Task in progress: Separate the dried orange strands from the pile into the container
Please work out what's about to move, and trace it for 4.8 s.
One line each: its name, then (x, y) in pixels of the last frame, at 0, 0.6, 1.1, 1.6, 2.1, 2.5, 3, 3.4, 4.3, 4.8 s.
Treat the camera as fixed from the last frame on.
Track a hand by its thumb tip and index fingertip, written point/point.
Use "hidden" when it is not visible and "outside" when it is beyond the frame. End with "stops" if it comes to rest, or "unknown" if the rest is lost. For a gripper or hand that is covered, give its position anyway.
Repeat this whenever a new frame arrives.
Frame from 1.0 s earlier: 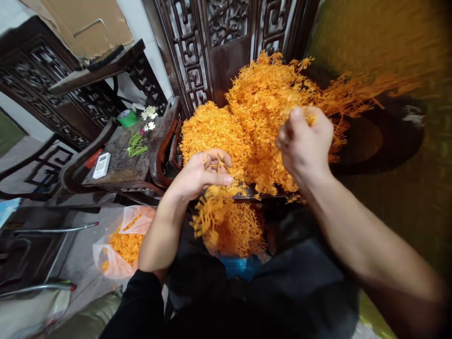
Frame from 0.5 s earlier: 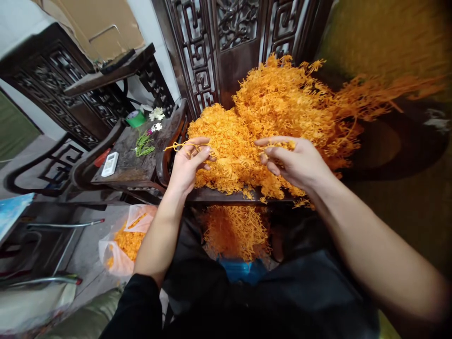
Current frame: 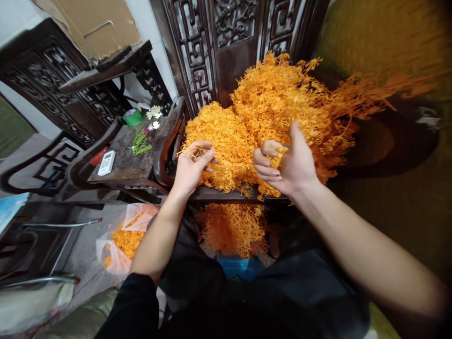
dried orange sprig: (196, 153) (208, 155) (226, 157) (205, 146) (174, 142) (172, 145) (188, 150) (196, 154) (182, 145) (162, 140)
small tuft of dried orange strands: (280, 152) (267, 163) (258, 170) (268, 158) (237, 118) hidden hidden hidden hidden hidden
left hand: (216, 151)/(210, 145) (231, 153)/(223, 149) (242, 159)/(238, 155) (211, 147)/(212, 142) (187, 135)/(184, 134) (183, 139)/(182, 136) (205, 149)/(200, 136) (218, 161)/(209, 142) (214, 149)/(205, 140) (188, 137)/(180, 135)
right hand: (285, 118)/(276, 154) (235, 168)/(235, 154) (242, 170)/(249, 167) (251, 153)/(254, 158) (230, 103)/(229, 115) (205, 114)/(209, 104) (208, 151)/(211, 150) (218, 150)/(226, 151) (225, 154)/(222, 139) (238, 155)/(233, 156)

